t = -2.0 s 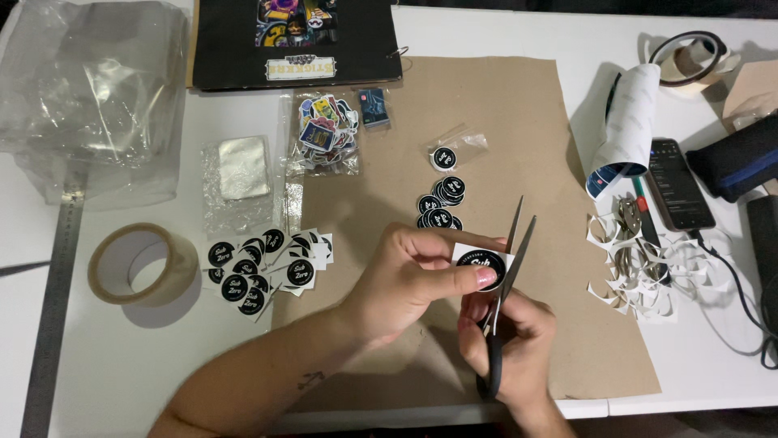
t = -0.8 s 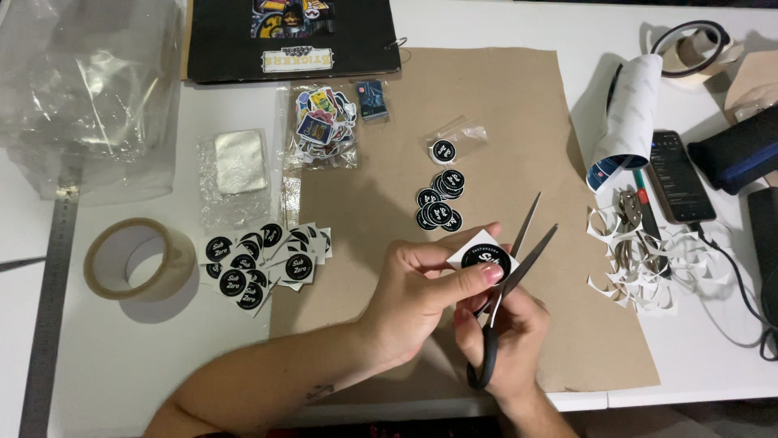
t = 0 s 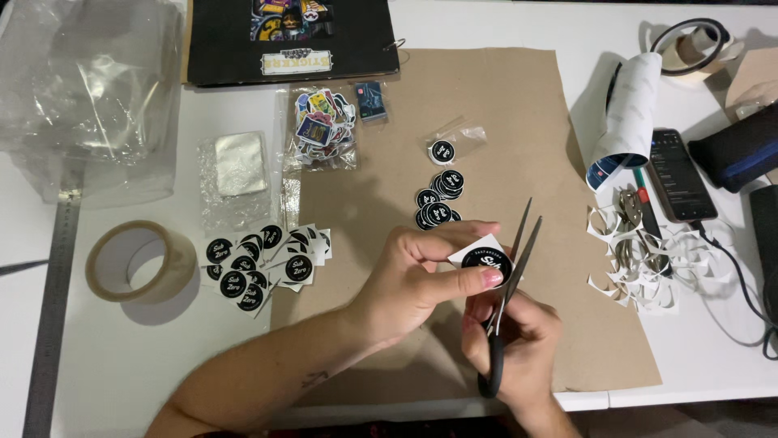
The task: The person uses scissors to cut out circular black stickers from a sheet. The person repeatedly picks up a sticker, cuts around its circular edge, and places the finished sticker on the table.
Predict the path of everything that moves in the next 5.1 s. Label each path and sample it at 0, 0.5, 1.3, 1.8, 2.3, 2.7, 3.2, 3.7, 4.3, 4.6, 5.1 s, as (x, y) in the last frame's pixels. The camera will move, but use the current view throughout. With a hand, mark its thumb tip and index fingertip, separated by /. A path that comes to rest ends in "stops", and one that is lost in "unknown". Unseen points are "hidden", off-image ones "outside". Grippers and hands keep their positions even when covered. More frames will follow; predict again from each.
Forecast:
black-handled scissors: (501, 307) (506, 310) (516, 308) (500, 288) (494, 281) (493, 279) (487, 287) (487, 289) (488, 291) stops
round black Sub Zero sticker: (486, 268) (490, 276) (501, 268) (487, 245) (482, 236) (478, 234) (471, 246) (473, 252) (475, 254) (474, 257) (481, 253)
left hand: (496, 279)/(486, 284) (497, 290)/(495, 285) (507, 292)/(506, 282) (488, 254)/(476, 271) (480, 243)/(475, 253) (479, 239)/(469, 254) (472, 247)/(463, 244) (476, 252)/(456, 258) (477, 255)/(453, 261) (478, 260)/(464, 258) (485, 257)/(486, 260)
right hand: (466, 318)/(478, 327) (472, 320)/(485, 331) (482, 325)/(494, 329) (468, 304)/(481, 314) (462, 301)/(479, 311) (462, 296)/(476, 309) (453, 303)/(467, 315) (456, 305)/(465, 311) (457, 309)/(467, 316) (458, 314)/(470, 322) (458, 308)/(464, 313)

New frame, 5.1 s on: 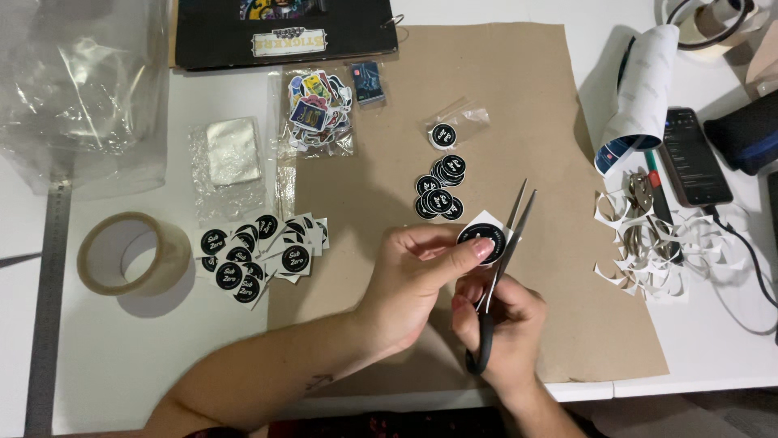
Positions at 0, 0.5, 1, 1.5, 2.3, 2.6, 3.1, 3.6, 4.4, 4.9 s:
black-handled scissors: (491, 287) (498, 287) (501, 295) (503, 298) (502, 313) (508, 292) (500, 287) (501, 292) (508, 302) (512, 311)
round black Sub Zero sticker: (481, 243) (484, 253) (486, 257) (487, 267) (479, 279) (493, 253) (485, 253) (487, 254) (491, 269) (489, 277)
left hand: (487, 247)/(487, 251) (492, 256)/(495, 251) (493, 259)/(477, 273) (495, 272)/(483, 283) (484, 287)/(474, 291) (499, 268)/(496, 267) (492, 264)/(471, 289) (493, 268)/(481, 278) (492, 283)/(492, 275) (491, 292)/(492, 284)
right hand: (458, 300)/(464, 305) (462, 299)/(474, 313) (468, 311)/(481, 319) (470, 313)/(483, 321) (469, 335)/(488, 341) (471, 308)/(479, 318) (465, 304)/(470, 312) (468, 307)/(476, 315) (476, 315)/(485, 323) (476, 333)/(494, 338)

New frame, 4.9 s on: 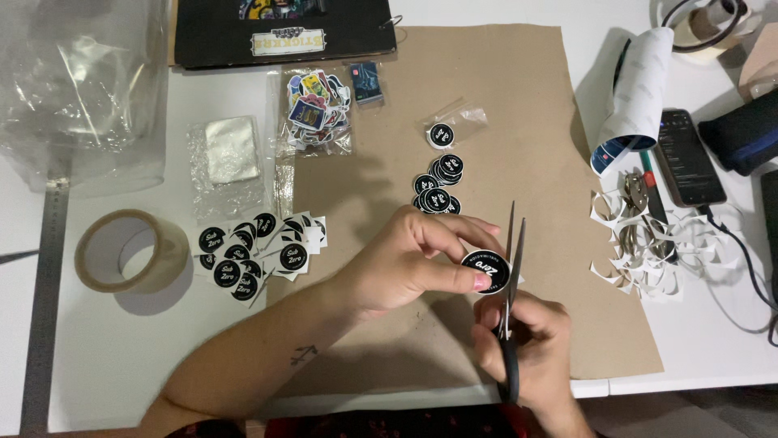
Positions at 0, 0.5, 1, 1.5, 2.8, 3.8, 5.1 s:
black-handled scissors: (508, 307) (500, 295) (502, 298) (505, 300) (601, 283) (532, 296) (452, 312)
round black Sub Zero sticker: (485, 271) (484, 257) (486, 262) (485, 263) (589, 244) (421, 222) (428, 221)
left hand: (488, 286)/(488, 278) (491, 261)/(493, 264) (495, 267)/(489, 279) (493, 269)/(495, 266) (596, 252)/(593, 243) (425, 220)/(432, 178) (425, 303)/(422, 308)
right hand: (472, 328)/(490, 333) (465, 310)/(477, 317) (471, 313)/(483, 322) (473, 320)/(491, 328) (561, 302)/(570, 309) (526, 308)/(495, 306) (438, 312)/(439, 307)

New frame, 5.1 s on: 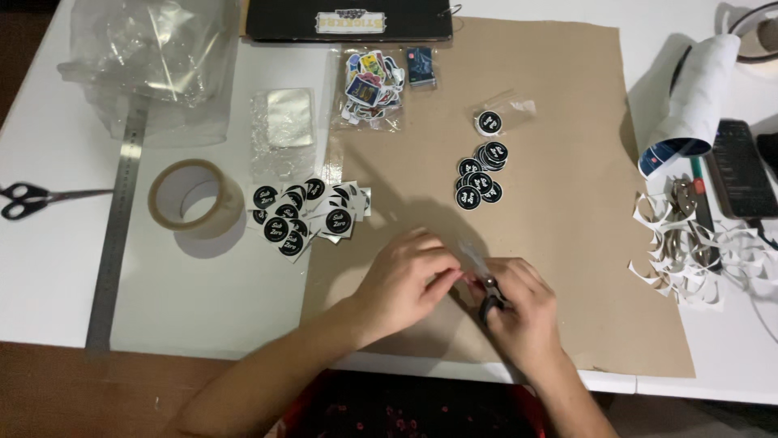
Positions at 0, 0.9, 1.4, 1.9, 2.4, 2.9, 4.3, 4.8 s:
black-handled scissors: (486, 282) hidden hidden (718, 280) (510, 265) (518, 200) (536, 193) (526, 189)
round black Sub Zero sticker: (338, 221) (338, 221) (339, 221) (336, 224) (350, 190) (478, 200) (493, 188) (486, 184)
left hand: (461, 271)/(457, 276) (341, 235)/(328, 201) (341, 239)/(339, 209) (340, 233)/(346, 212) (357, 189)/(352, 196) (483, 203)/(471, 214) (467, 290)/(487, 287) unknown

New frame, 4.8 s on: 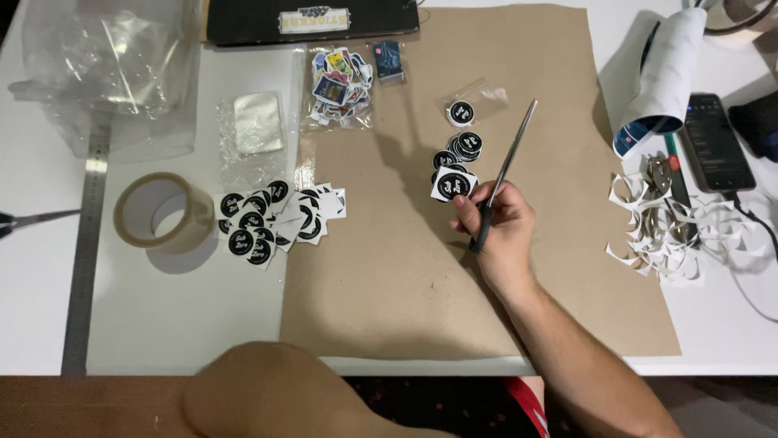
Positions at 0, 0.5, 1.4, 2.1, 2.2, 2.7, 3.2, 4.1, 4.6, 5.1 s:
black-handled scissors: (496, 187) (502, 168) (469, 220) (460, 229) (461, 228) (459, 228) (460, 229) (461, 229) (457, 231) (461, 226)
round black Sub Zero sticker: (453, 186) (448, 187) (434, 184) (442, 198) (441, 198) (442, 198) (442, 201) (438, 202) (434, 203) (441, 196)
right hand: (457, 200)/(475, 202) (464, 199)/(467, 194) (433, 235)/(448, 229) (428, 249)/(439, 251) (428, 250)/(439, 250) (429, 248)/(438, 251) (431, 250)/(440, 251) (434, 251)/(443, 251) (429, 258)/(438, 258) (435, 248)/(441, 249)

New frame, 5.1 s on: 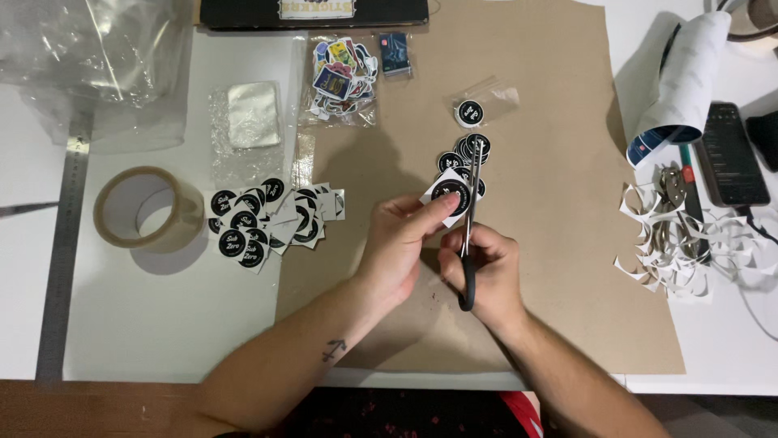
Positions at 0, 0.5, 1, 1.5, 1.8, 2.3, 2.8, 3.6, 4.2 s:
left hand: (463, 199)/(438, 223) (477, 205)/(460, 207) (464, 207)/(459, 193) (457, 207)/(455, 191) (462, 202)/(456, 202) (470, 206)/(454, 211) (468, 206)/(457, 202) (460, 206)/(451, 205) (469, 208)/(458, 209)

